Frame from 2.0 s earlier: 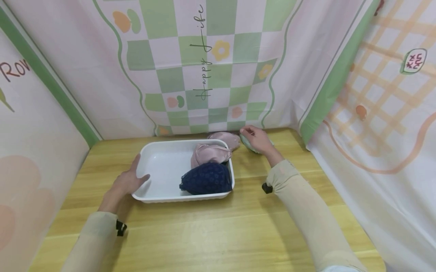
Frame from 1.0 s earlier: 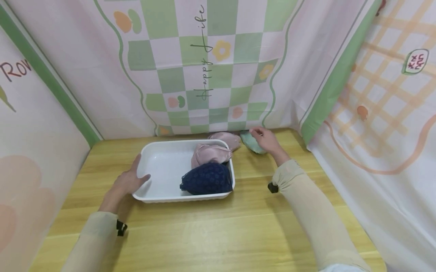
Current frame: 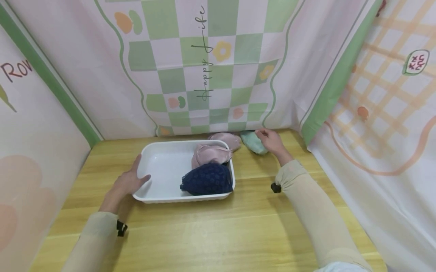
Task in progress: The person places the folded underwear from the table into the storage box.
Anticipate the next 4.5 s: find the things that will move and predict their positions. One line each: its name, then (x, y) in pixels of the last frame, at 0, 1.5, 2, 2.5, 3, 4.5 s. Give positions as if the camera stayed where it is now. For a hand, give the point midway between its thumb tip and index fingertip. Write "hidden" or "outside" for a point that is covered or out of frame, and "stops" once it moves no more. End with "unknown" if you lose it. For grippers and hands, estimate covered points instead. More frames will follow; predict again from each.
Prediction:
right hand: (266, 131) (271, 137) (268, 141) (267, 146) (267, 148) (264, 147)

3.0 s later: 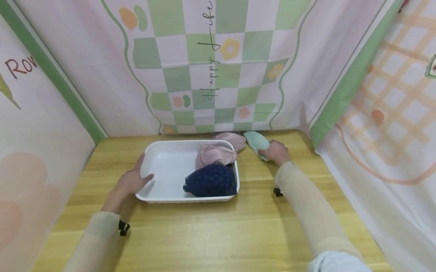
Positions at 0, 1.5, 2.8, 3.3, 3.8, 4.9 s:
mint green folded underwear: (258, 143) (256, 141) (237, 132) (227, 132) (216, 134) (196, 138)
right hand: (274, 149) (270, 149) (253, 142) (244, 142) (235, 143) (218, 145)

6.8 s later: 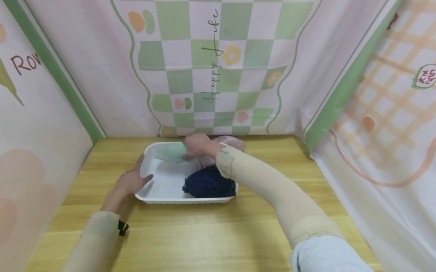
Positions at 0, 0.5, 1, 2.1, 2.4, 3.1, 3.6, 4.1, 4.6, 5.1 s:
mint green folded underwear: (173, 153) (177, 168) stops
right hand: (197, 154) (191, 154) (195, 153) (201, 145) (203, 144) (211, 137) (218, 133) (226, 131) (235, 130) (243, 131)

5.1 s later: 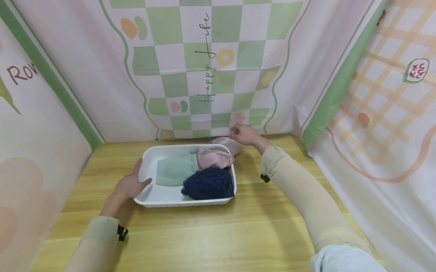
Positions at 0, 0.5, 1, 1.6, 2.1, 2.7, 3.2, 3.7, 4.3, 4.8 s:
pink satin folded underwear: (227, 144) (227, 144) (225, 143) (223, 142) (222, 142) (223, 144) (226, 142) (231, 142) (236, 140) (239, 137)
right hand: (239, 132) (241, 136) (239, 140) (238, 143) (238, 144) (238, 148) (243, 149) (245, 150) (252, 147) (254, 142)

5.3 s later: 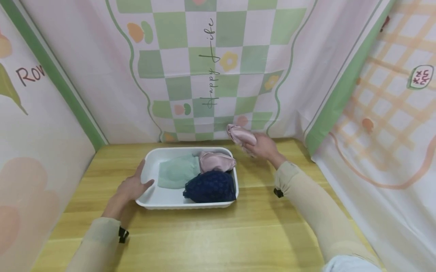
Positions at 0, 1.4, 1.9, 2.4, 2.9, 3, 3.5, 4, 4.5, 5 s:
pink satin folded underwear: (242, 137) (229, 132) (221, 133) (215, 134) (210, 134) (208, 134) (202, 135) (194, 138) (186, 141) (180, 145)
right hand: (256, 140) (244, 135) (237, 137) (231, 138) (226, 140) (225, 140) (219, 139) (212, 140) (206, 145) (201, 148)

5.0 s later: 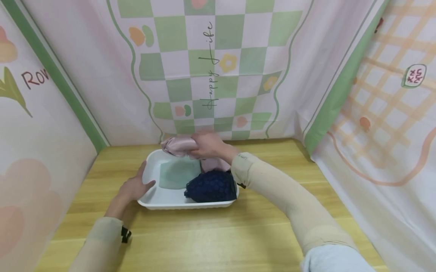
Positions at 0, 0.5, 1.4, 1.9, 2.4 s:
pink satin folded underwear: (181, 146) (175, 149) (176, 168) stops
right hand: (201, 149) (196, 150) (189, 153) (190, 150) (198, 146)

